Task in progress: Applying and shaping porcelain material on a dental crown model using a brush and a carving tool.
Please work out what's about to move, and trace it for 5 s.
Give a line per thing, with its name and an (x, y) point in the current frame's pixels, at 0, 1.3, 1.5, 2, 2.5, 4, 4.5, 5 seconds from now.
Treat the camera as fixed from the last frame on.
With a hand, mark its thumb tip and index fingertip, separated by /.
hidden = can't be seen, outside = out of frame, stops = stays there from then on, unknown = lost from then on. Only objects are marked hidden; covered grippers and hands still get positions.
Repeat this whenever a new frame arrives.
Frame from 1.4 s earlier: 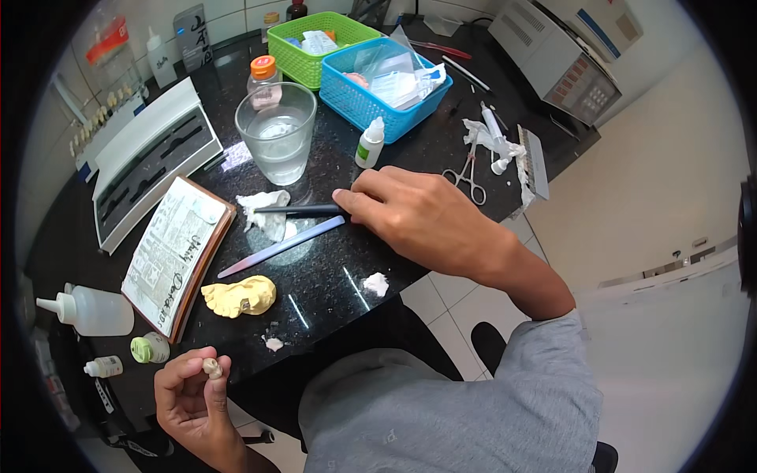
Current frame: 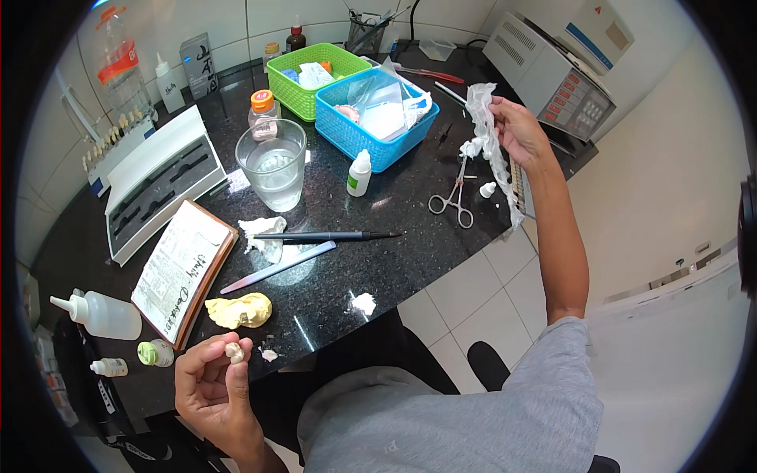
small ivory dental crown: (234, 352) (310, 343) (317, 344) (319, 346) (318, 345) (305, 353) (247, 363) (240, 364)
long torn white tissue: (490, 142) (368, 302) (359, 320) (362, 332) (365, 328) (491, 214) (506, 137) (486, 164)
left hand: (238, 357)/(216, 344) (311, 356)/(293, 333) (319, 361)/(302, 329) (322, 363)/(304, 333) (320, 361)/(303, 332) (308, 366)/(293, 338) (255, 372)/(235, 353) (245, 370)/(223, 353)
right hand: (490, 102)/(484, 101) (361, 320)/(332, 303) (361, 338)/(324, 321) (359, 347)/(324, 334) (354, 347)/(322, 336) (538, 176)/(527, 146) (534, 51)/(528, 51) (480, 116)/(474, 101)

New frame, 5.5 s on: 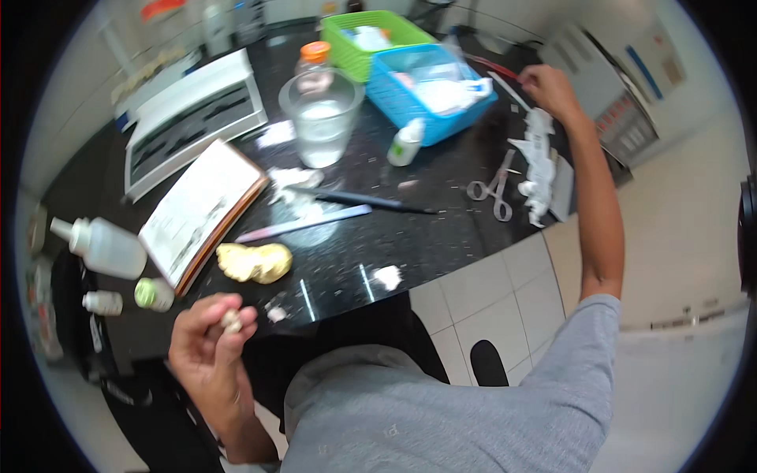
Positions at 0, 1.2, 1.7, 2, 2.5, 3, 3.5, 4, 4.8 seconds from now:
small ivory dental crown: (232, 320) (269, 308) (259, 314) (260, 315) (261, 320) (261, 321) (262, 322) hidden hidden
silver carving knife: (510, 91) (487, 277) (390, 294) (381, 305) (377, 334) (369, 340) (362, 341) (354, 341) (344, 342)
left hand: (233, 328)/(214, 303) (265, 320)/(267, 299) (254, 323)/(261, 305) (255, 326)/(264, 308) (256, 329)/(264, 310) stops
right hand: (530, 85)/(524, 78) (423, 303)/(440, 260) (306, 325)/(289, 294) (286, 324)/(277, 304) (282, 335)/(286, 323) (284, 340)/(286, 327) stops

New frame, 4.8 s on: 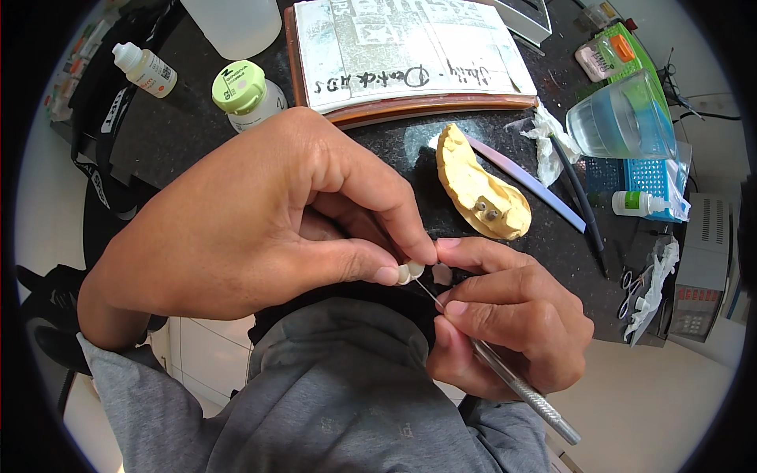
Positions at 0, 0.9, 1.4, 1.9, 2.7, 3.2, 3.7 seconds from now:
small ivory dental crown: hidden (407, 273) (398, 244) (399, 241) (394, 245) (392, 245) (404, 240)
black porcelain brush: (582, 203) (582, 203) (582, 203) (583, 206) (718, 146) (629, 277) (604, 343)
silver carving knife: (497, 361) (669, 316) (566, 265) (569, 240) stops
right hand: (416, 314)/(457, 309) (614, 300)/(638, 270) (582, 290)/(584, 268) (603, 227)/(602, 198) (711, 131)/(701, 126) (613, 264)/(636, 253) (593, 353)/(595, 308)

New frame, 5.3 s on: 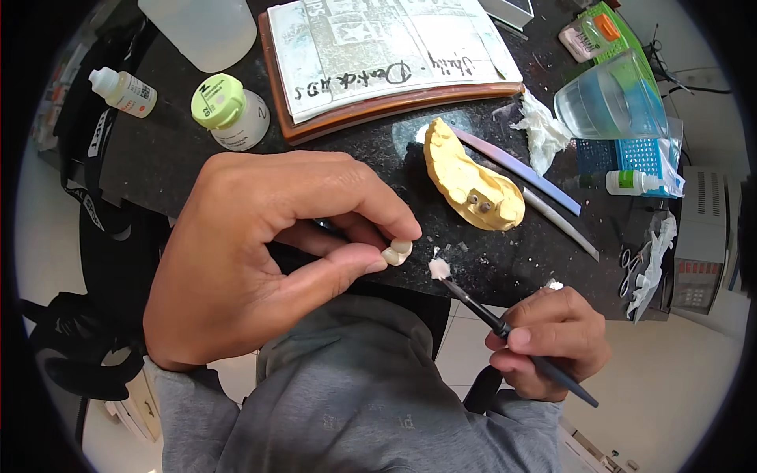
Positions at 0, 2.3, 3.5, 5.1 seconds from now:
black porcelain brush: (517, 339) (479, 337) (478, 336) hidden
right hand: (476, 359)/(506, 337) (445, 343)/(479, 332) (445, 341)/(478, 328) unknown

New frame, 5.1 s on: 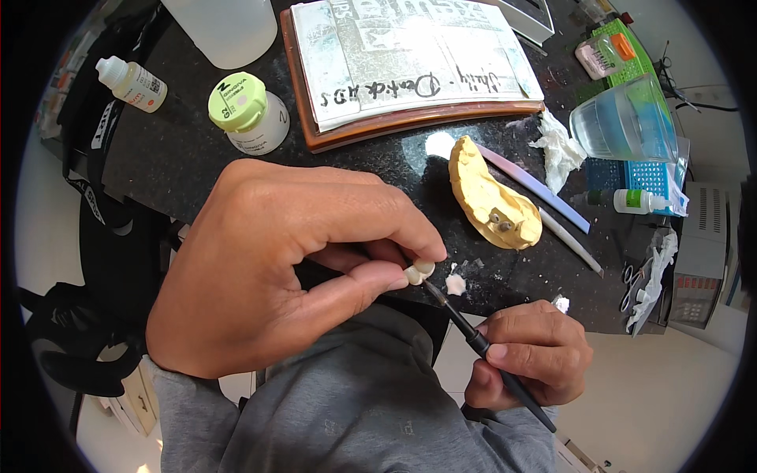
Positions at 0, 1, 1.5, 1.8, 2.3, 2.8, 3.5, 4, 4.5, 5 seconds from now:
small ivory dental crown: (419, 271) (411, 255) (371, 224) (357, 216) (408, 300) (502, 336) (499, 349) (505, 353) (492, 345) (490, 336)
long torn white tissue: (653, 278) (653, 278) (653, 278) (653, 278) (688, 300) (647, 395) (548, 302) (554, 307) (539, 315) (538, 309)
left hand: (380, 276)/(420, 250) (381, 261)/(416, 231) (353, 238)/(377, 204) (349, 228)/(362, 184) (408, 303)/(418, 261) (477, 347)/(518, 312) (477, 366)/(508, 323) (503, 382)/(503, 314) (477, 361)/(491, 316) (466, 354)/(496, 311)

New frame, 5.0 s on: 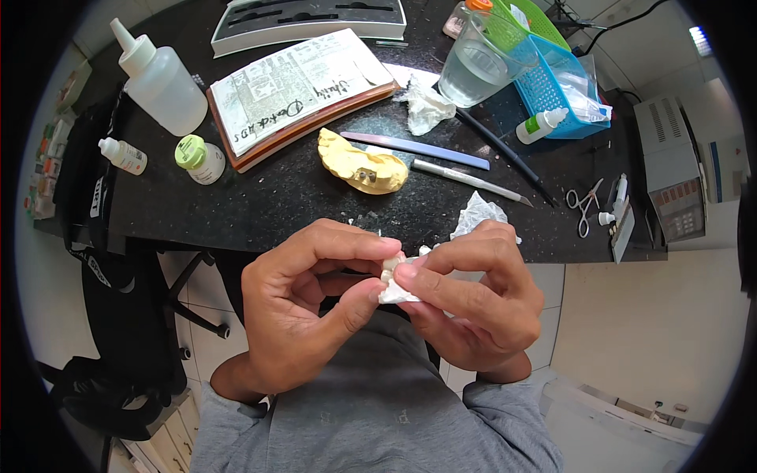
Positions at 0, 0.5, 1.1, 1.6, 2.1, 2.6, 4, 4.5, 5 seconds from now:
small ivory dental crown: (392, 267) (312, 219) (323, 219) (328, 227) stops
long torn white tissue: (455, 246) (567, 209) stops
silver carving knife: (472, 182) (472, 182) (502, 170) (411, 275) (400, 273) (398, 279) stops
left hand: (379, 289)/(386, 244) (297, 231)/(314, 202) (309, 230)/(327, 205) (307, 236)/(334, 212) (305, 239)/(333, 213) stops
right hand: (407, 296)/(416, 266) (650, 156)/(658, 146) (524, 182)/(519, 160) (380, 283)/(368, 243) (356, 261)/(375, 247) (353, 261)/(374, 252) stops

